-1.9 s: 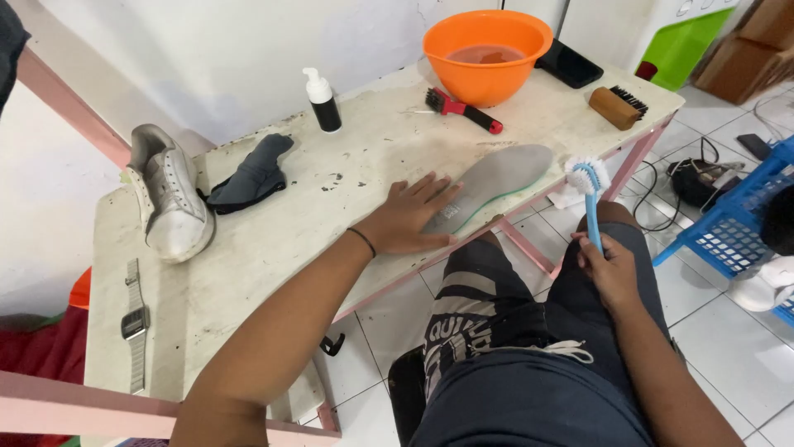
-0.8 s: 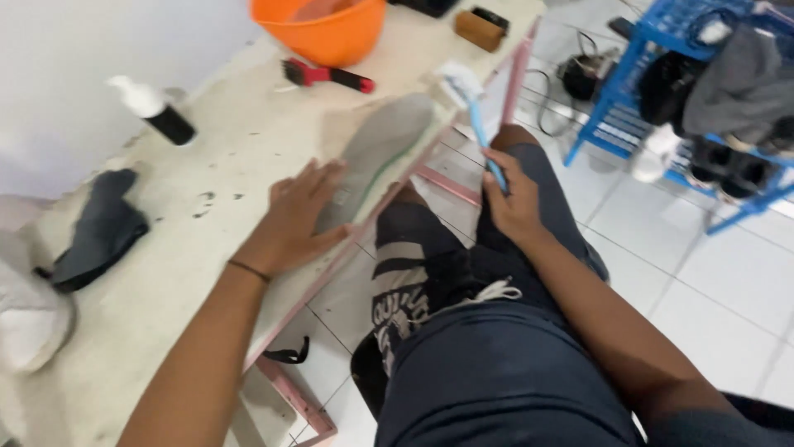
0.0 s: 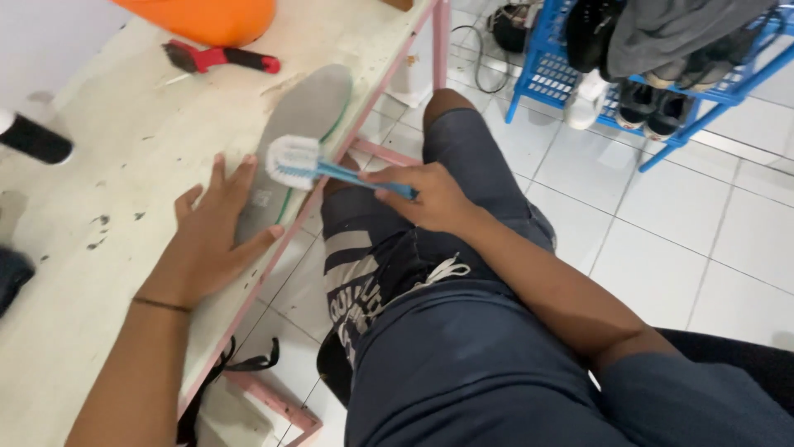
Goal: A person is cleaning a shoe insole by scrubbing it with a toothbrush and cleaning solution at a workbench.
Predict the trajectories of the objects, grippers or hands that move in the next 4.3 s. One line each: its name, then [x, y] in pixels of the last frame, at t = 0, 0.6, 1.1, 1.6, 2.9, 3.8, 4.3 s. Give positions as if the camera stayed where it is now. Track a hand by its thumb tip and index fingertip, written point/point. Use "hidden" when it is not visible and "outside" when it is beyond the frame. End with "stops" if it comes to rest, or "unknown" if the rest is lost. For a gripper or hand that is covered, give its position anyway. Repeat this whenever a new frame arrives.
gray shoe insole with green edge: [294, 143] [291, 148] [289, 151] [288, 156] [280, 150] [299, 161] [300, 149]
blue scrub brush with white bristles: [335, 173] [370, 115] [377, 97] [348, 104] [327, 153] [360, 133] [375, 124]
left hand: [287, 230]/[255, 163] [285, 231]/[251, 161] [285, 235]/[254, 163] [286, 233]/[245, 157] [278, 231]/[208, 144] [311, 203]/[244, 142] [304, 205]/[249, 153]
right hand: [379, 190]/[365, 180] [403, 154]/[389, 138] [409, 125]/[400, 110] [375, 131]/[364, 113] [365, 176]/[354, 158] unknown

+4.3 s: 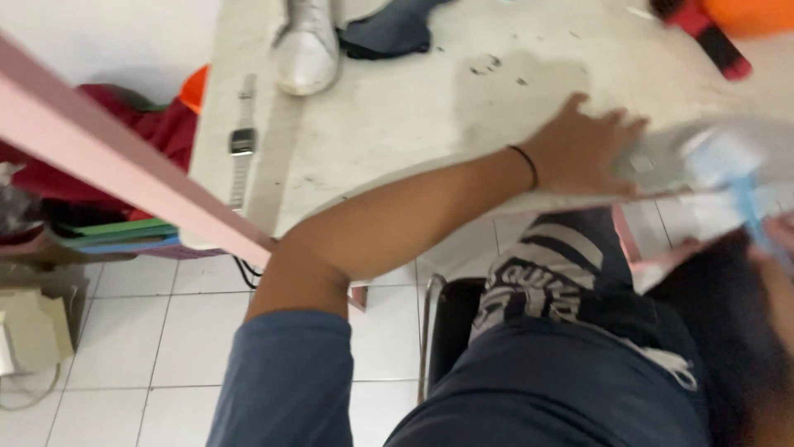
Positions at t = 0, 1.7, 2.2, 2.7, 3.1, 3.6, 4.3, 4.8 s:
gray shoe insole with green edge: [707, 155] [696, 156] [660, 156] [678, 155] [715, 141] [724, 140] [730, 142] [735, 154]
blue scrub brush with white bristles: [742, 194] [725, 164] [712, 162] [698, 159] [674, 187] [718, 162] [703, 190] [685, 196]
left hand: [644, 193]/[651, 117] [621, 199]/[637, 124] [619, 199]/[600, 138] [619, 199]/[621, 106] [623, 198]/[587, 162] [627, 196]/[595, 153] [622, 195]/[583, 161] [617, 167]/[602, 150]
right hand: [749, 252]/[755, 228] [733, 219]/[741, 187] unknown

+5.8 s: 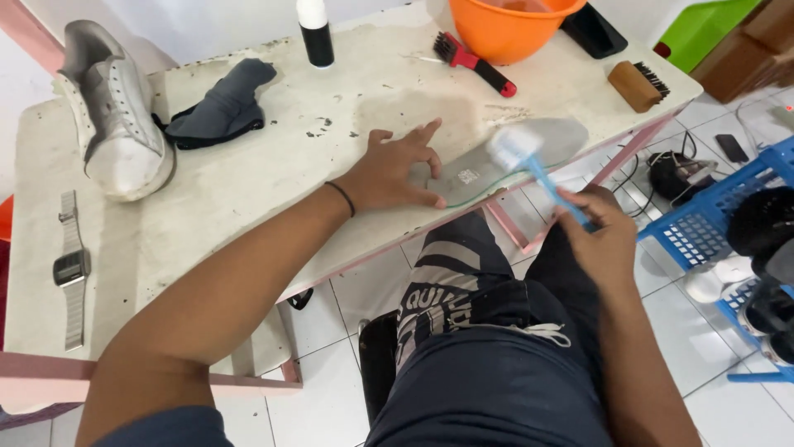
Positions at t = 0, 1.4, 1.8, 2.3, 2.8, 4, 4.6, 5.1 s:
gray shoe insole with green edge: [502, 161] [492, 137] stops
blue scrub brush with white bristles: [540, 174] [514, 184] [503, 180] [515, 172] [499, 173] [532, 158] [531, 172] [523, 181]
left hand: [448, 205]/[437, 180] [458, 197]/[437, 149] [452, 205]/[441, 134] [452, 203]/[441, 136] [453, 199]/[437, 133] [455, 199]/[435, 146] stops
right hand: [559, 210]/[561, 192] [535, 221]/[537, 204] [531, 212]/[526, 194] [533, 213]/[531, 194] [530, 203]/[528, 186] [547, 200]/[547, 177] [552, 207]/[552, 189] [547, 218]/[549, 193]

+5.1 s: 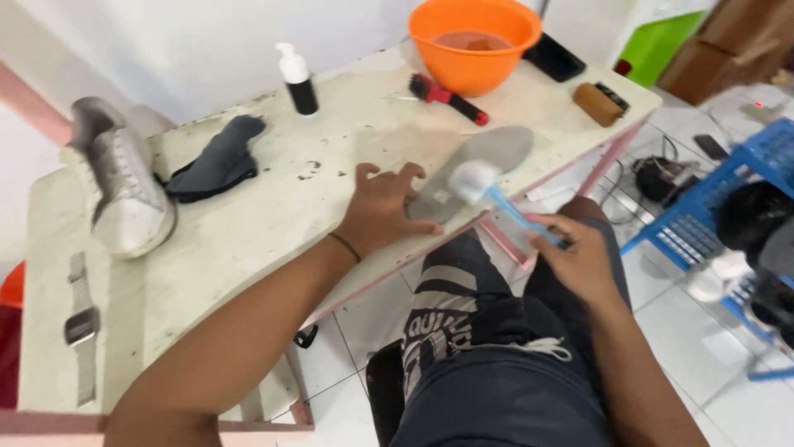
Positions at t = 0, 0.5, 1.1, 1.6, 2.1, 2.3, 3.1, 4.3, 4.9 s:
blue scrub brush with white bristles: [505, 205] [511, 202] [481, 224] [508, 193] [514, 189] [516, 187] [497, 200] [482, 202] [477, 220]
right hand: [532, 237]/[531, 214] [534, 231]/[530, 210] [515, 250]/[510, 229] [530, 224]/[532, 204] [530, 220]/[532, 205] [538, 217]/[537, 205] [521, 225]/[513, 214] [511, 227]/[503, 212] [509, 244]/[497, 227]

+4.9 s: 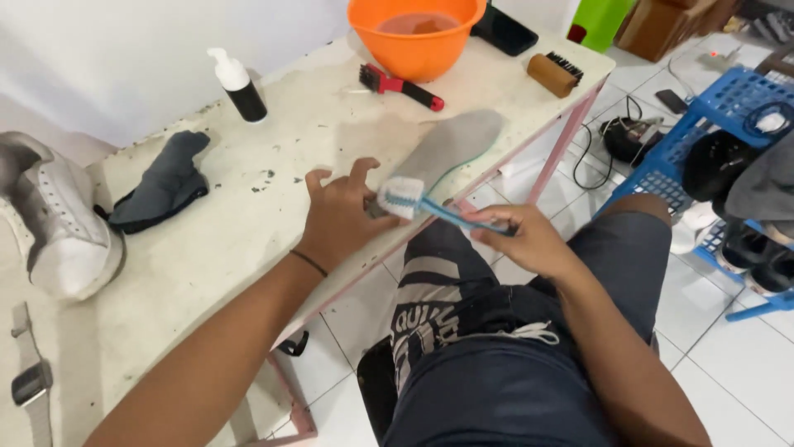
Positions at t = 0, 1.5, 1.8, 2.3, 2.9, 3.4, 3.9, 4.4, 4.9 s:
gray shoe insole with green edge: [437, 155] [448, 172] [455, 167] [452, 170] [451, 173] [451, 174] [452, 182] [521, 257] [548, 277]
blue scrub brush with white bristles: [440, 211] [523, 176] [556, 169] [542, 181] [530, 184] [529, 185] [534, 186] [661, 205] [698, 221]
left hand: [410, 223]/[379, 166] [405, 222]/[394, 178] [399, 224]/[410, 194] [412, 231]/[412, 202] [412, 231]/[411, 203] [412, 231]/[406, 208] [420, 213]/[414, 171] [487, 279]/[494, 230] [490, 319]/[494, 277]
right hand: [475, 232]/[462, 215] [535, 219]/[533, 188] [560, 212]/[549, 187] [557, 215]/[533, 195] [542, 217]/[521, 205] [538, 220]/[519, 209] [526, 226]/[518, 212] [554, 287]/[557, 228] [580, 323]/[583, 269]

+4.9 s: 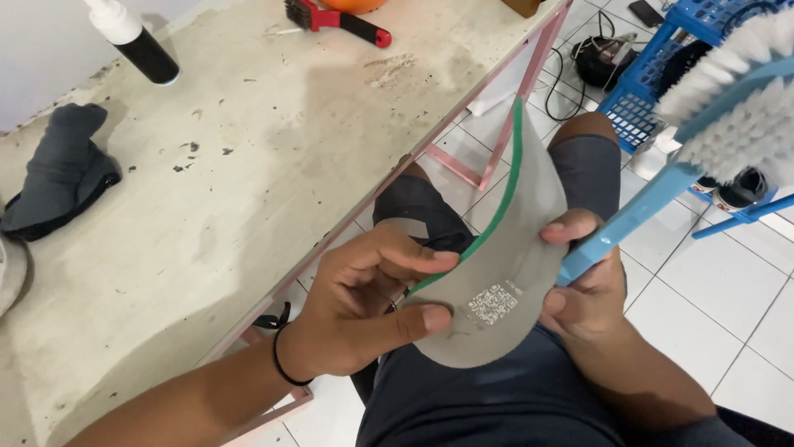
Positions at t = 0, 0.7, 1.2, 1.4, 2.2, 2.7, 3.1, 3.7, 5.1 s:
gray shoe insole with green edge: [509, 255] [517, 262] [509, 262] [507, 262] [492, 210] [484, 208] [524, 185] [527, 185] [476, 209]
blue scrub brush with white bristles: [682, 170] [697, 189] [684, 175] [681, 173] [593, 159] [509, 188] [478, 209] [478, 217] [546, 165]
left hand: [441, 318]/[442, 267] [447, 330]/[450, 276] [445, 333]/[448, 274] [447, 334]/[446, 274] [471, 289]/[440, 220] [428, 254]/[443, 250] [443, 264]/[443, 256] [421, 262]/[447, 273] [439, 267]/[436, 215]
right hand: [548, 300]/[550, 236] [551, 313]/[560, 251] [547, 307]/[547, 241] [547, 300]/[545, 241] [475, 261]/[488, 226] [458, 258]/[452, 231] [457, 258]/[452, 249] [451, 264]/[453, 259] [453, 243]/[468, 217]

